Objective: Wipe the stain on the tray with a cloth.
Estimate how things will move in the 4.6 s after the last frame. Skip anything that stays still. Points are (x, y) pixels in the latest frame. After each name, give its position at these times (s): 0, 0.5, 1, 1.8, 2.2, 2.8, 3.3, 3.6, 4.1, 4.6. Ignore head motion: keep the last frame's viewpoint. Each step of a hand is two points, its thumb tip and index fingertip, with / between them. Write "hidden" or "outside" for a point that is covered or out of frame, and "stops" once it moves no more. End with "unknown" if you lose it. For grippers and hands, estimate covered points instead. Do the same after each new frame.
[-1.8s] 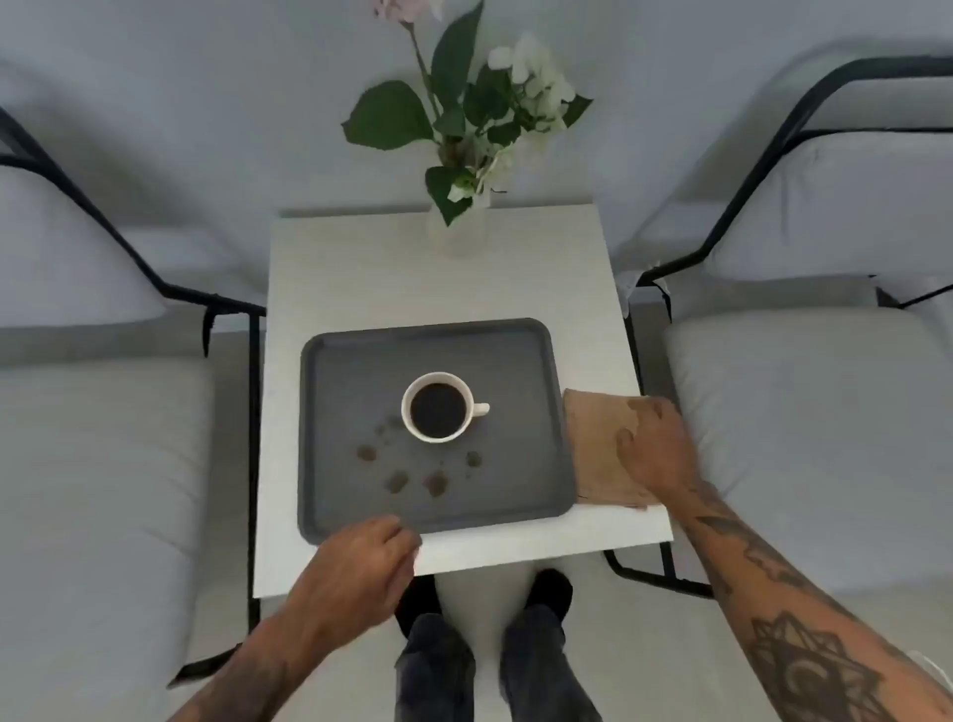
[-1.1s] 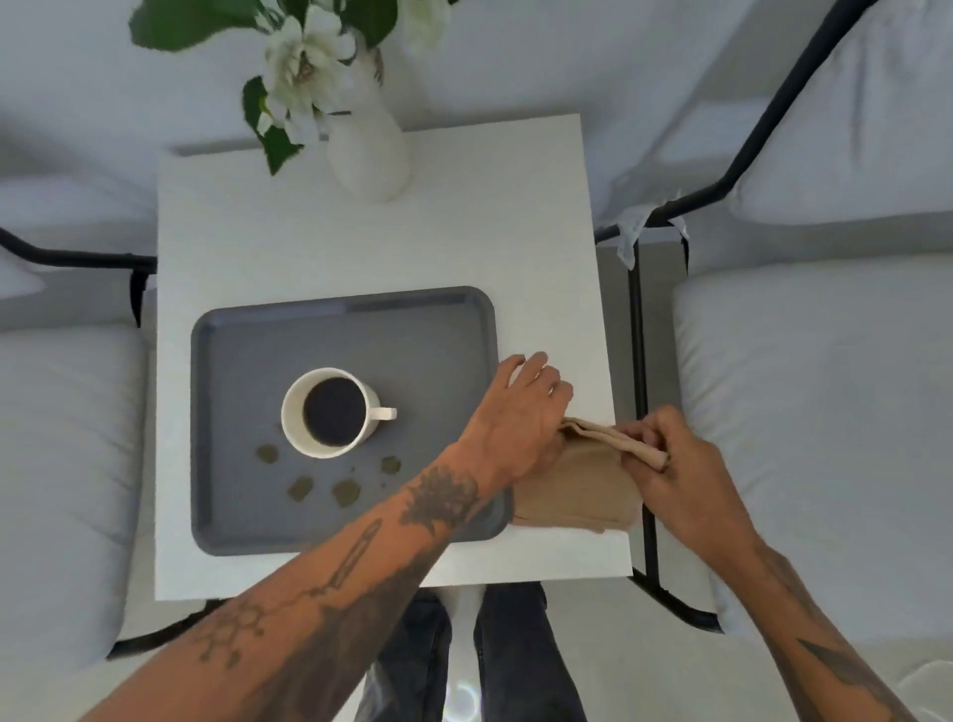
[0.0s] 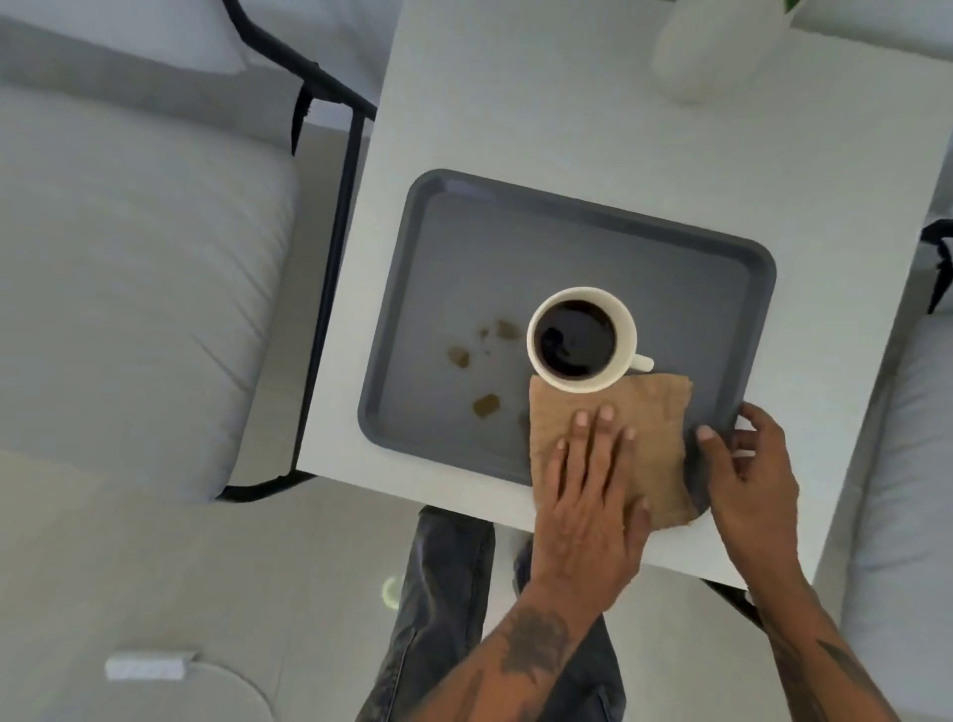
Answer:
tan cloth: (614, 444) (508, 429) (464, 388) (485, 323) (482, 364) (567, 412) (621, 437) (664, 454) (740, 506) (811, 549)
gray plastic tray: (566, 342) (564, 348) (563, 347) (577, 326) (576, 326) (576, 328) (583, 329) (601, 336) stops
left hand: (644, 493)/(619, 427) (513, 469)/(505, 408) (504, 414)/(490, 341) (523, 348)/(537, 280) (539, 402)/(543, 336) (629, 415)/(587, 353) (694, 482)/(665, 408) (648, 445)/(633, 406) (686, 517)/(704, 510) (717, 527)/(716, 501)
right hand: (703, 425)/(735, 403) (709, 438)/(723, 429) (707, 436)/(722, 426) (704, 434)/(727, 422) (707, 433)/(731, 423) (701, 434)/(725, 423) (692, 431)/(727, 424) (727, 430)/(757, 407) (749, 541)/(756, 527) (872, 511)/(862, 489)

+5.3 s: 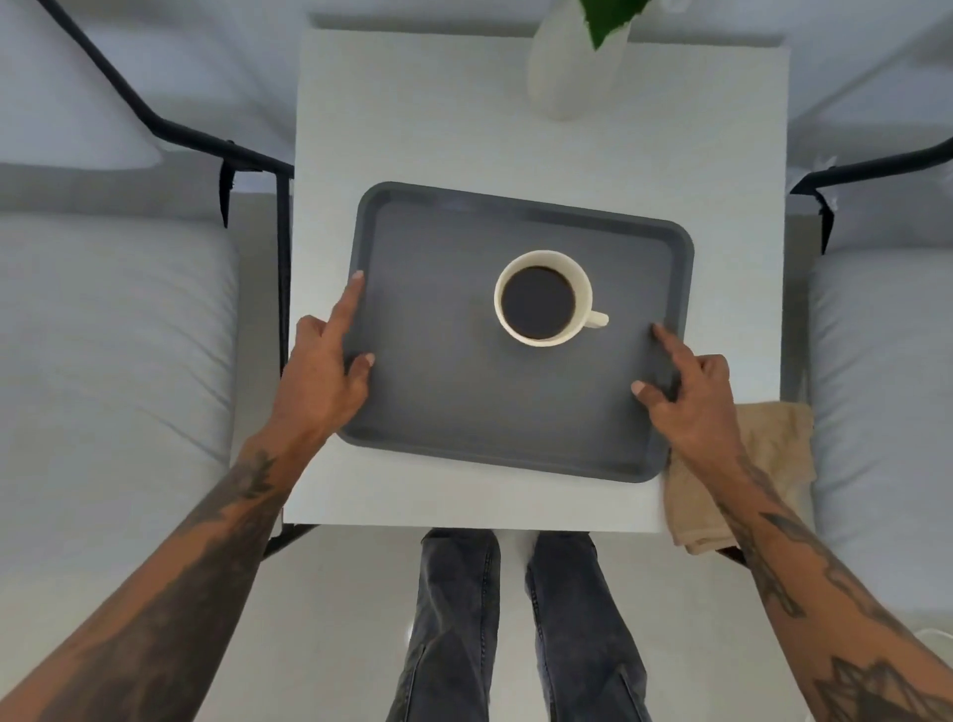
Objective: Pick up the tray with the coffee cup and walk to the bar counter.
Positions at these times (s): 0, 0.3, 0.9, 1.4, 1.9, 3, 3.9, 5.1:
gray plastic tray: (517, 330) (513, 326) (522, 348) (542, 106) hidden hidden hidden hidden
left hand: (370, 356)/(354, 277) (402, 375)/(388, 279) (379, 428)/(352, 311) unknown
right hand: (635, 376)/(660, 324) (617, 372)/(653, 313) (668, 380)/(697, 302) unknown

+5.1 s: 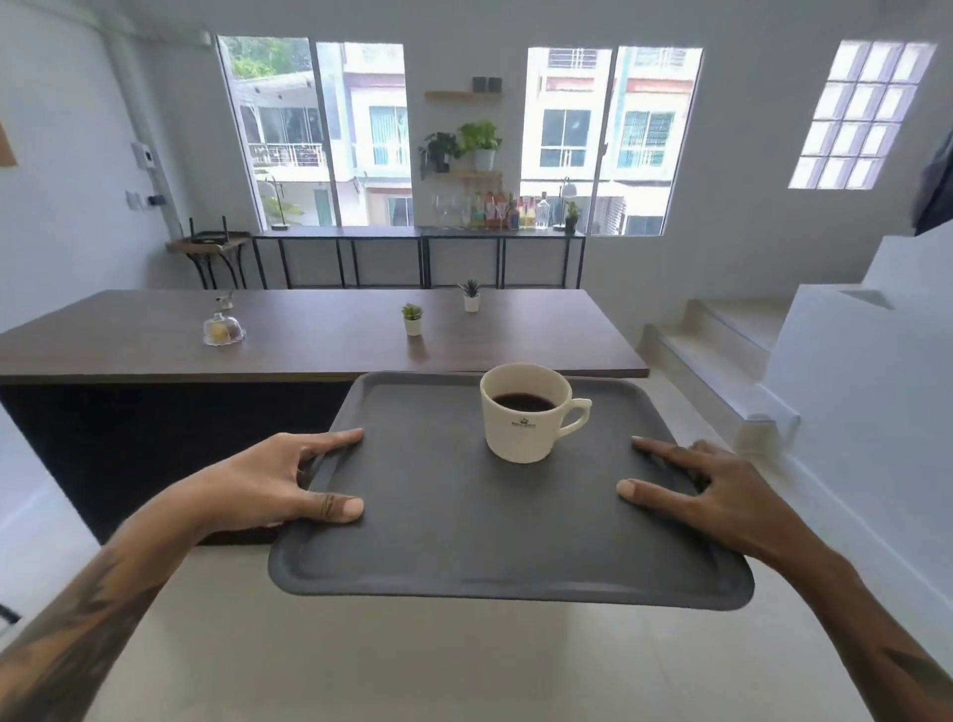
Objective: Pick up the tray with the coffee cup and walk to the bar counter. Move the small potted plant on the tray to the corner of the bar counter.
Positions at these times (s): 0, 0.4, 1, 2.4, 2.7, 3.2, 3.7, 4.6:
gray plastic tray: (506, 476) (515, 398) (497, 378) (488, 377) stops
white coffee cup: (526, 412) (523, 336) (501, 323) stops
round green potted succulent: (412, 319) (412, 319) (412, 319) (413, 316) (412, 303) (479, 248) (546, 280) (556, 286)
spiky dark potted succulent: (471, 296) (471, 296) (471, 296) (471, 292) (476, 290) (540, 251) (575, 282) (575, 285)
left hand: (354, 509)/(366, 428) (447, 384)/(430, 353) (448, 347)/(436, 331) (425, 325)/(410, 319) (424, 309)/(411, 308) (487, 256)/(477, 252) (553, 289)/(548, 284) (452, 310)/(450, 317)
right hand: (633, 487)/(630, 435) (586, 358)/(587, 339) (535, 328)/(542, 326) (467, 302)/(468, 292) (471, 295)/(473, 288) (533, 257)/(537, 251) (568, 287)/(575, 283) (525, 319)/(524, 322)

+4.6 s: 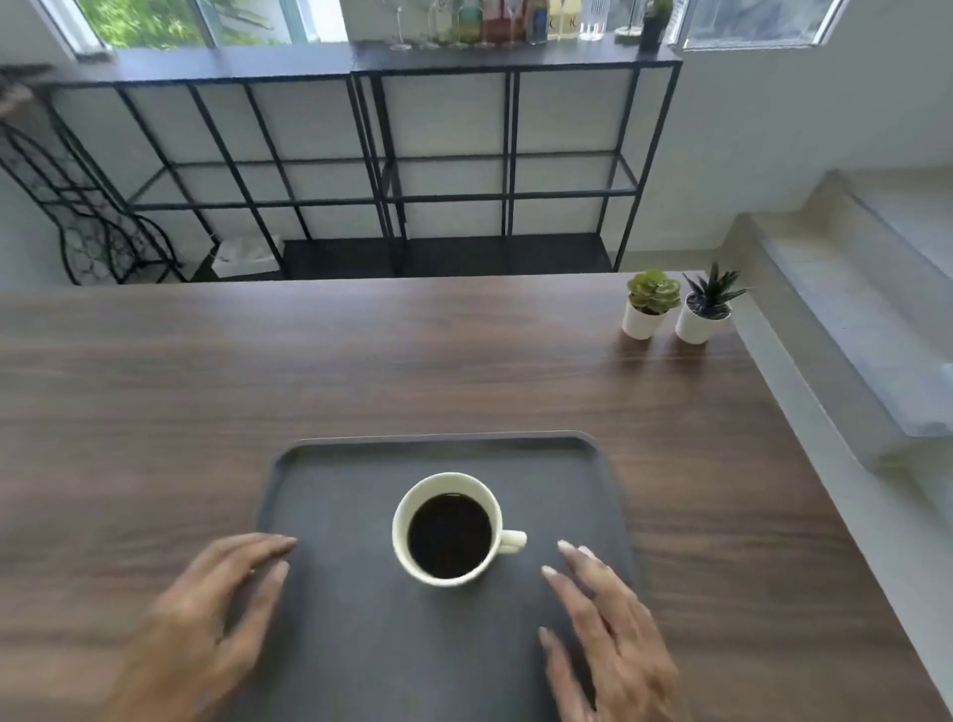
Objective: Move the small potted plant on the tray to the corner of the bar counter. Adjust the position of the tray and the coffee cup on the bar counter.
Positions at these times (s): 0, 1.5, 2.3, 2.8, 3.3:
gray plastic tray: (442, 595) (443, 568) (427, 609) stops
white coffee cup: (448, 529) (448, 529) (448, 529) (450, 520) (427, 531)
left hand: (275, 563)/(291, 542) (334, 626)/(325, 532) (339, 607)/(327, 530) (440, 606)/(408, 463) (423, 602)/(419, 498)

